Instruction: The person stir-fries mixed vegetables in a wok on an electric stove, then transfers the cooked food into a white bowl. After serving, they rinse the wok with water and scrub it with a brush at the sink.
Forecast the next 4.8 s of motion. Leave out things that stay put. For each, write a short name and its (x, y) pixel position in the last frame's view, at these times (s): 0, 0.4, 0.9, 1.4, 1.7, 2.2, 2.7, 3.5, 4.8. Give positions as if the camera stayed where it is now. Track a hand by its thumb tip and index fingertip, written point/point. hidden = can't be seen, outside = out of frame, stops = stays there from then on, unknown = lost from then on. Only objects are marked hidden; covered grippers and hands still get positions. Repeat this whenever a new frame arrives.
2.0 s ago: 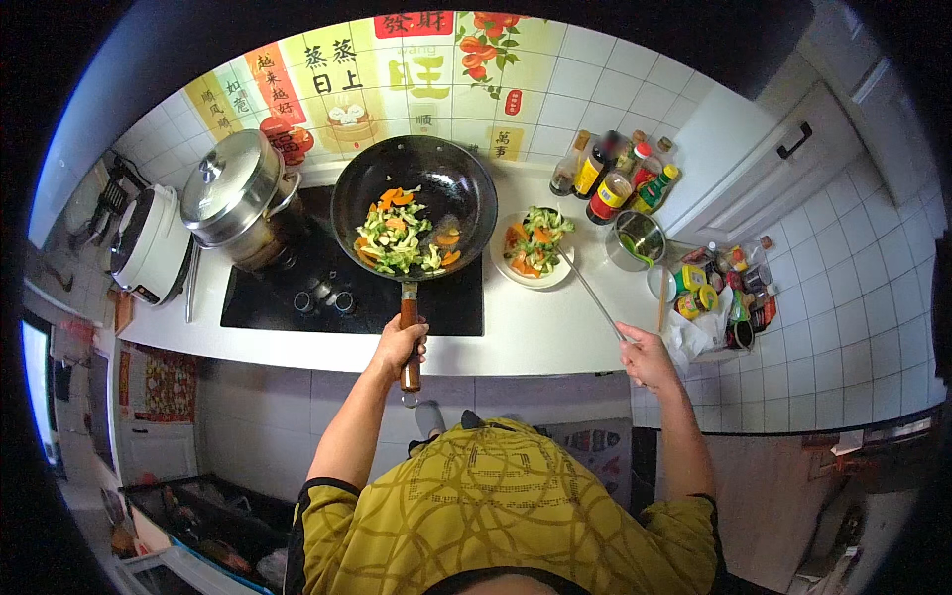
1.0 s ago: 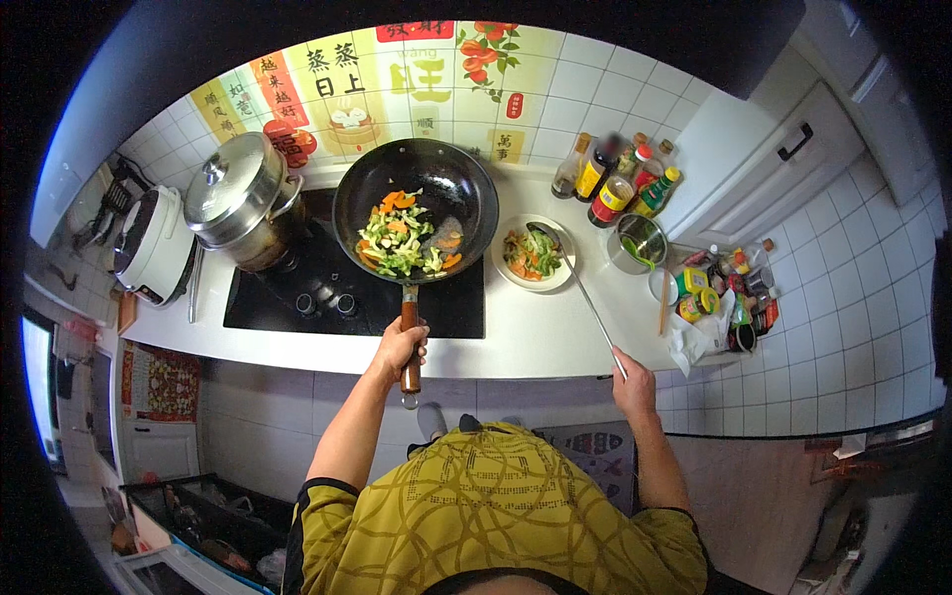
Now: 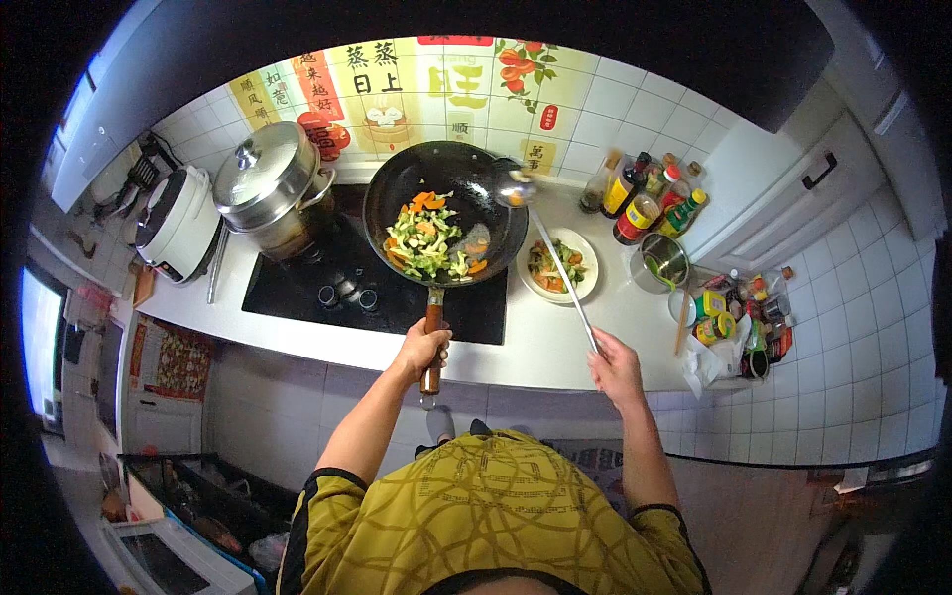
long metal ladle: (553, 257) (482, 226) (510, 245) (529, 278) (542, 251) (485, 301) (465, 293) (514, 280) (599, 301)
right hand: (591, 353)/(592, 329) (526, 288)/(523, 265) (575, 305)/(566, 283) (602, 330)/(594, 307) (595, 314)/(590, 289) (540, 346)/(530, 328) (521, 333)/(508, 320) (575, 344)/(562, 324) (625, 380)/(628, 358)

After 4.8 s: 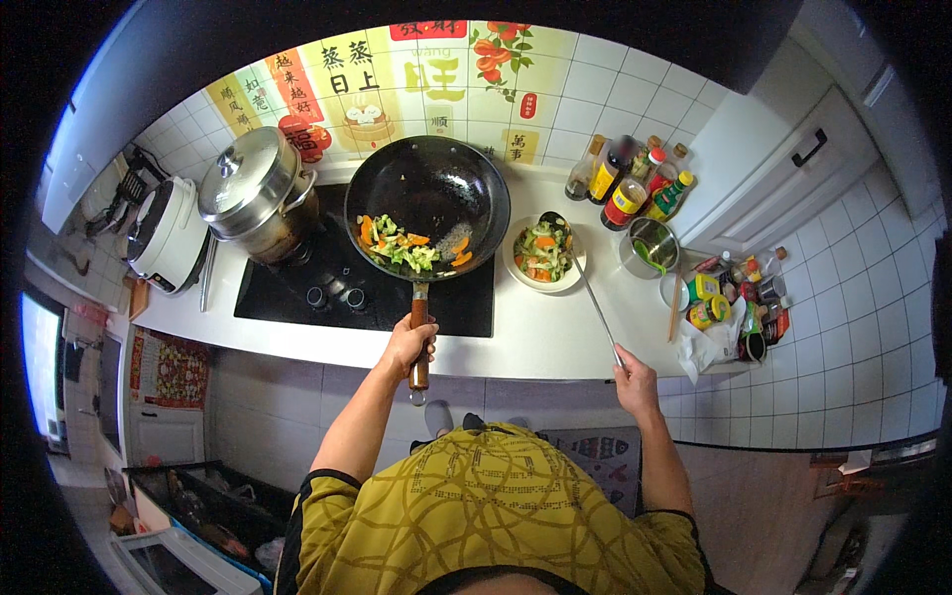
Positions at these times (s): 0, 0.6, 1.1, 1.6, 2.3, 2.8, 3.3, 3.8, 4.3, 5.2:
long metal ladle: (586, 289) (592, 291) (595, 285) (528, 250) (493, 267) (471, 272) (456, 218) (441, 244) (501, 249) (505, 275)
right hand: (617, 367)/(619, 345) (620, 369)/(623, 348) (617, 372)/(622, 353) (567, 350)/(565, 324) (562, 328)/(552, 303) (546, 321)/(532, 298) (500, 282)/(498, 258) (506, 297)/(499, 274) (565, 306)/(559, 281) (560, 323)/(553, 305)

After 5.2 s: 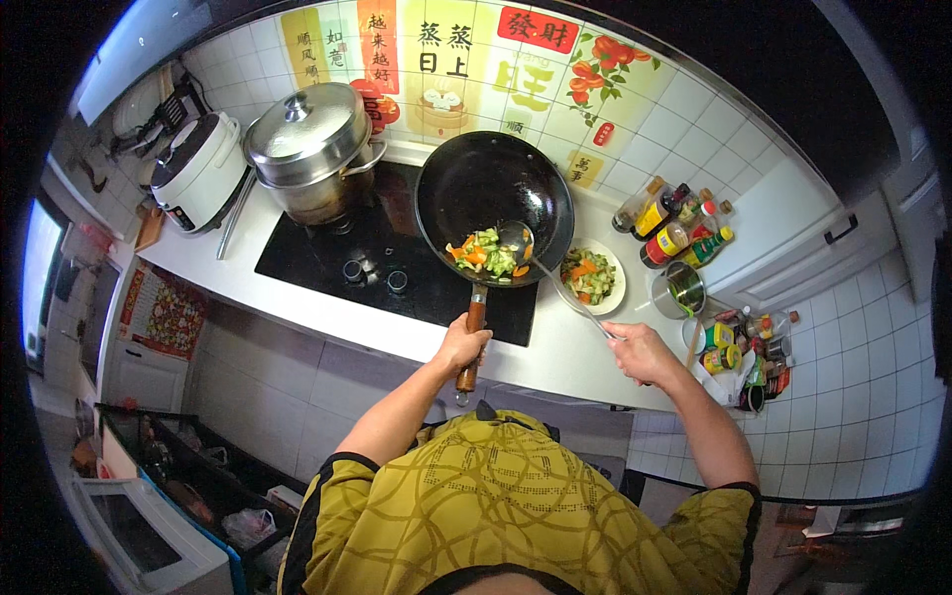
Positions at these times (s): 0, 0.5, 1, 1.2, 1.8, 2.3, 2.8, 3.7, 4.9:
long metal ladle: (565, 290) (513, 297) (508, 294) (506, 290) (558, 293) (633, 323) (628, 319) (627, 323) (607, 336)
right hand: (611, 344)/(603, 326) (558, 340)/(544, 327) (550, 335)/(536, 319) (550, 336)/(536, 320) (600, 355)/(587, 335) (653, 388)/(649, 368) (638, 394)/(641, 374) (632, 395)/(639, 374) (627, 417)/(631, 396)

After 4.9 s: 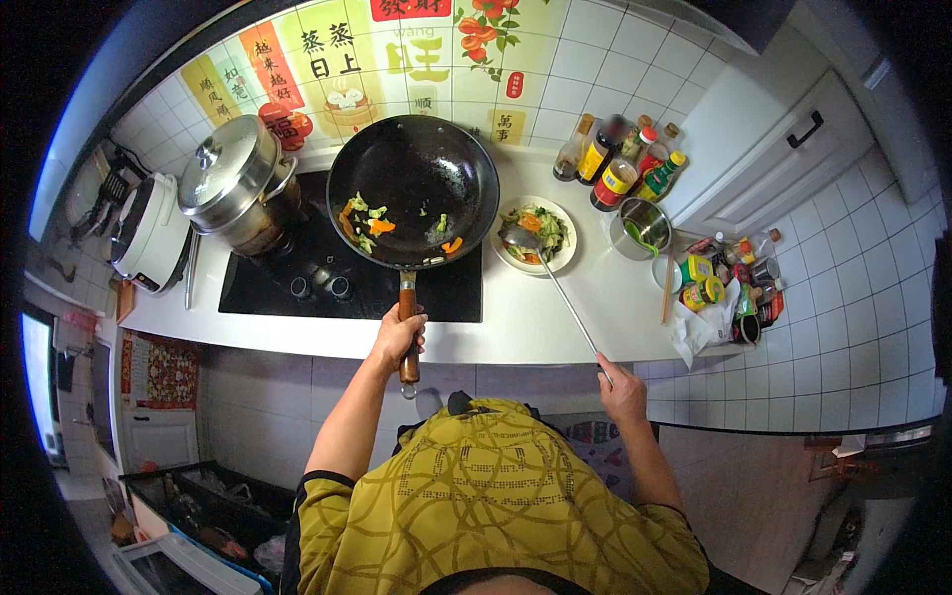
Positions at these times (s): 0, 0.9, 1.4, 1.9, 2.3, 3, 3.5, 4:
long metal ladle: (562, 295) (579, 281) (444, 235) (471, 262) (439, 244) (472, 269) (442, 256) (494, 271)
right hand: (602, 376)/(601, 354) (608, 365)/(611, 343) (498, 305)/(495, 279) (551, 319)/(537, 296) (500, 302)/(490, 278) (552, 321)/(535, 301) (526, 314)/(510, 292) (578, 332)/(563, 309)

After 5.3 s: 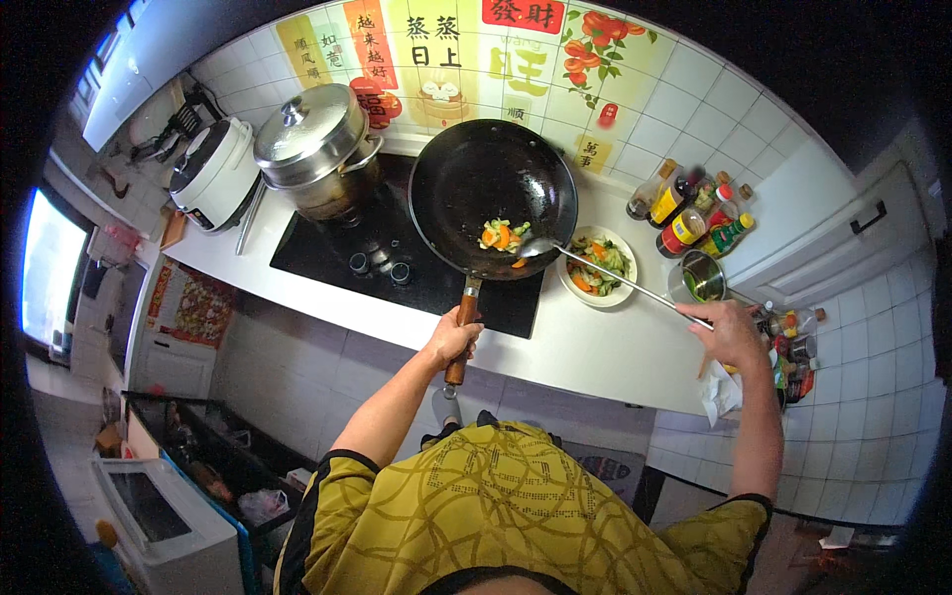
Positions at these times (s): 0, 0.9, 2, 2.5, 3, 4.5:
black wok with wooden handle: (492, 201) (495, 201) (493, 199) (492, 197) (490, 197) (530, 203)
long metal ladle: (619, 278) (585, 271) (524, 296) (502, 283) (524, 275) (585, 321)
left hand: (483, 328)/(478, 318) (485, 327)/(480, 319) (486, 327)/(480, 317) (485, 322)/(480, 314) (476, 307)/(471, 305) (575, 363)/(575, 371)
right hand: (694, 329)/(681, 307) (653, 316)/(643, 296) (573, 342)/(561, 326) (545, 328)/(533, 312) (572, 341)/(559, 322) (681, 358)/(686, 349)

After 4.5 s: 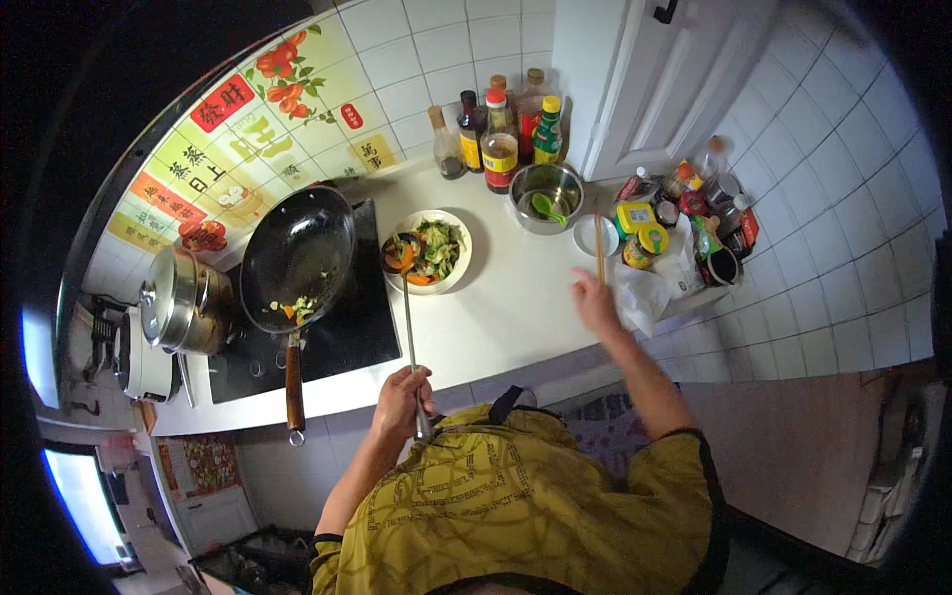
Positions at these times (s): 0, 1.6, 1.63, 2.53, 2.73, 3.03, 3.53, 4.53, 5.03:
long metal ladle: (409, 324) (387, 336) (387, 336) (378, 328) (375, 324) (377, 326) (374, 326) (387, 317) (395, 323)
pair of wooden chopsticks: (599, 247) (460, 249) (460, 249) (459, 245) (461, 246) (458, 254) (455, 256) (494, 249) (474, 260)
left hand: (421, 369)/(428, 375) (394, 390)/(396, 398) (393, 390)/(395, 398) (385, 387)/(387, 395) (383, 386)/(385, 395) (384, 389)/(386, 397) (381, 391)/(382, 399) (383, 406)/(378, 403) (378, 409)/(373, 407)
right hand: (572, 287)/(574, 274) (471, 241)/(464, 248) (472, 240)/(465, 248) (475, 237)/(464, 243) (475, 239)/(464, 245) (469, 244)/(459, 250) (471, 244)/(459, 252) (514, 247)/(501, 250) (482, 277)/(479, 270)

